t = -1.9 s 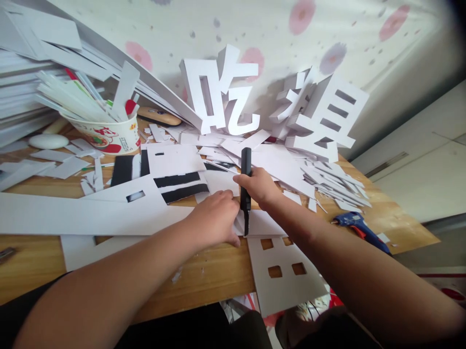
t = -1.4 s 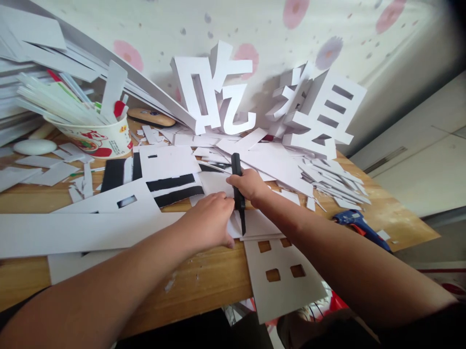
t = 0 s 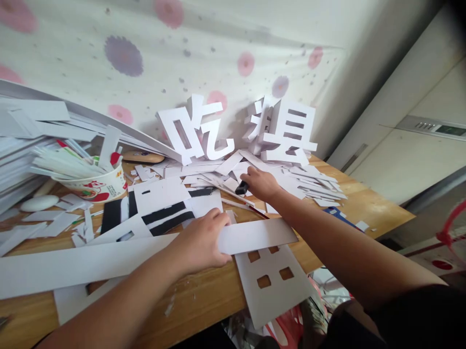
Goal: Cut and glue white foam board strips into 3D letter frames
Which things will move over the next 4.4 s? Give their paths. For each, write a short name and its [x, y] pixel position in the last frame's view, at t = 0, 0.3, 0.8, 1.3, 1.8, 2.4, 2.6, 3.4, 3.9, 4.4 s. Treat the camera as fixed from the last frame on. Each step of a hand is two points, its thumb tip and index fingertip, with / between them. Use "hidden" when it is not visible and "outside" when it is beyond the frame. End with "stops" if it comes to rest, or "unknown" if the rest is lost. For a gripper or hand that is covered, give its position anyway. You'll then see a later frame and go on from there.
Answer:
black utility knife: [243, 186] [257, 193] stops
long white foam strip: [135, 255] [126, 254] [115, 268] [102, 265] [105, 247] [119, 237] stops
short white foam strip: hidden hidden [255, 227] [251, 224] [252, 229] [249, 239] [249, 238] [248, 231] [245, 232] [214, 209]
blue hot glue gun: [338, 214] [338, 214] [338, 214] [338, 214] [338, 214] [338, 214] [338, 214] [343, 210] [297, 207] [321, 199]
left hand: [226, 255]/[229, 233] [223, 248]/[226, 227] [229, 246]/[228, 220] [224, 239]/[225, 211] [217, 225]/[220, 206] [238, 252]/[241, 229] [236, 250]/[238, 228] [235, 246]/[237, 222] [229, 244]/[234, 219] [199, 215]/[205, 198]
right hand: [248, 184]/[243, 182] [246, 211]/[241, 194] [254, 257]/[244, 213] [244, 248]/[242, 210] [253, 248]/[245, 217] [259, 251]/[245, 228] [263, 248]/[251, 222] [350, 223]/[352, 221] [296, 223]/[296, 216] [320, 212]/[320, 208]

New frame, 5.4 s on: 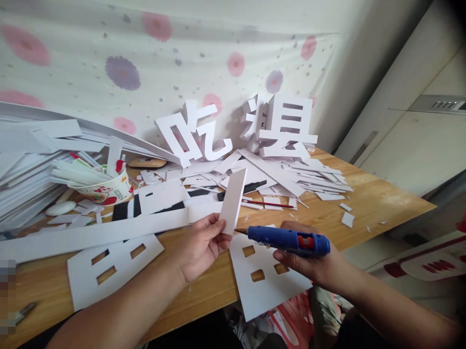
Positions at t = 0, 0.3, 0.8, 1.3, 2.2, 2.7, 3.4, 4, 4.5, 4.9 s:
short white foam strip: [233, 201] [236, 203] [241, 207] stops
blue hot glue gun: [288, 240] [285, 243] [284, 242] [288, 236] [293, 240] [293, 242] [301, 231] [299, 238] [300, 239] [299, 242]
left hand: [229, 220]/[224, 220] [230, 222]/[228, 220] [233, 226]/[232, 223] stops
right hand: [274, 254]/[286, 255] [273, 259]/[283, 259] [274, 260]/[266, 247] [277, 254]/[285, 254] [278, 250]/[286, 253] [279, 253]/[287, 259] [283, 239]/[296, 248] [283, 244]/[292, 251] [284, 242]/[292, 250] [286, 248]/[298, 255]

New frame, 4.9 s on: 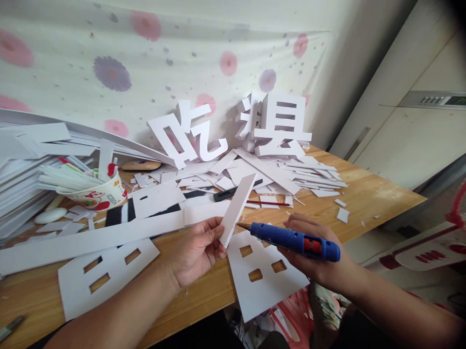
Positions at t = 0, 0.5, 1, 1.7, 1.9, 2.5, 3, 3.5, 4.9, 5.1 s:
short white foam strip: [237, 210] [237, 211] [238, 211] [238, 214] [238, 214] [239, 215] [240, 216] [240, 217] [237, 212] [249, 219]
blue hot glue gun: [294, 241] [298, 239] [301, 232] [303, 225] [305, 223] [309, 218] [313, 213] [318, 209] [368, 194] hidden
left hand: [229, 227]/[229, 226] [229, 228]/[229, 225] [230, 228]/[230, 227] [229, 227]/[230, 227] [229, 228]/[230, 228] [229, 228]/[231, 228] [229, 229]/[232, 228] [231, 229]/[234, 228] [225, 221]/[223, 211] [229, 223]/[229, 212]
right hand: [282, 247]/[294, 253] [283, 242]/[295, 251] [284, 238]/[289, 242] [289, 230]/[301, 239] [291, 227]/[302, 235] [294, 223]/[305, 231] [300, 217]/[314, 227] [304, 214]/[312, 221] [369, 198]/[374, 193] [328, 185]/[320, 182]

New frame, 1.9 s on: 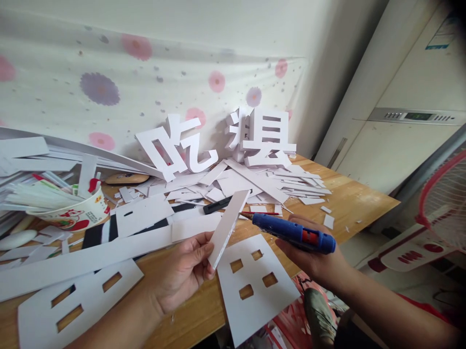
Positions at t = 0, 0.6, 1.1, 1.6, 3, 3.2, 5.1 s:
short white foam strip: [227, 228] [228, 229] [229, 230] [229, 231] [227, 226] [239, 231] [251, 257]
blue hot glue gun: [293, 234] [296, 229] [300, 223] [305, 219] [352, 201] hidden [354, 207]
left hand: [217, 243]/[220, 243] [217, 243]/[220, 242] [217, 244]/[222, 243] [219, 244]/[224, 243] [214, 236]/[213, 225] [218, 237]/[218, 225] unknown
right hand: [278, 239]/[288, 247] [281, 235]/[292, 243] [286, 229]/[299, 238] [290, 225]/[298, 231] [351, 204]/[355, 199] [312, 194]/[305, 191] [283, 249]/[268, 237]

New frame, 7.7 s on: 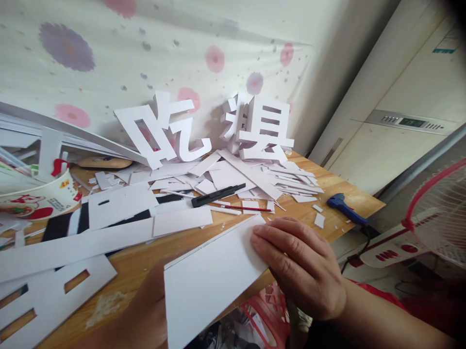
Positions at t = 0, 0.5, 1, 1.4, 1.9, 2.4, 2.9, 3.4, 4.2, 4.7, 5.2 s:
short white foam strip: [215, 276] [215, 274] [213, 273] [216, 257] [217, 254] [221, 253] [212, 269] [218, 263] [200, 282] [207, 296] [204, 292]
white foam panel with four holes: hidden hidden [183, 326] [183, 330] [190, 331] [193, 330] [209, 314] [225, 298] [241, 308] [253, 310] [248, 304]
right hand: [273, 259]/[253, 242] [274, 263]/[251, 241] [254, 262]/[233, 243] [198, 324]/[181, 291] [204, 320]/[189, 284] [209, 321]/[192, 284] [268, 301]/[263, 192] [269, 279]/[250, 211] [218, 309]/[211, 222] [231, 258]/[224, 250] [230, 273]/[217, 240]

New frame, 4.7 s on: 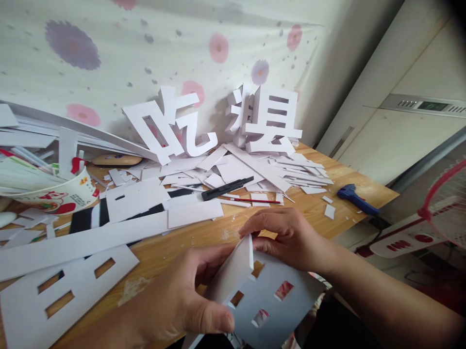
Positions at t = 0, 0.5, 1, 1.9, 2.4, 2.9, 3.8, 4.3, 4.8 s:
short white foam strip: [228, 279] [225, 276] [224, 284] [228, 287] [230, 281] [232, 285] [236, 263] [235, 228] [224, 222]
white foam panel with four holes: [269, 293] [263, 288] [254, 305] [254, 305] [259, 298] [264, 302] [258, 287] [256, 272] [239, 261]
left hand: [235, 328]/[252, 252] [239, 317]/[252, 250] [244, 323]/[252, 258] [247, 322]/[255, 262] [244, 326]/[250, 250] [244, 328]/[251, 249] [238, 306]/[244, 251] [216, 243]/[221, 228] [207, 223]/[211, 228]
right hand: [248, 246]/[240, 238] [248, 258]/[234, 229] [252, 261]/[240, 256] [251, 256]/[244, 255] [249, 245]/[247, 235] [249, 245]/[247, 243] [267, 244]/[250, 218] [260, 203]/[257, 212] [270, 216]/[268, 212]

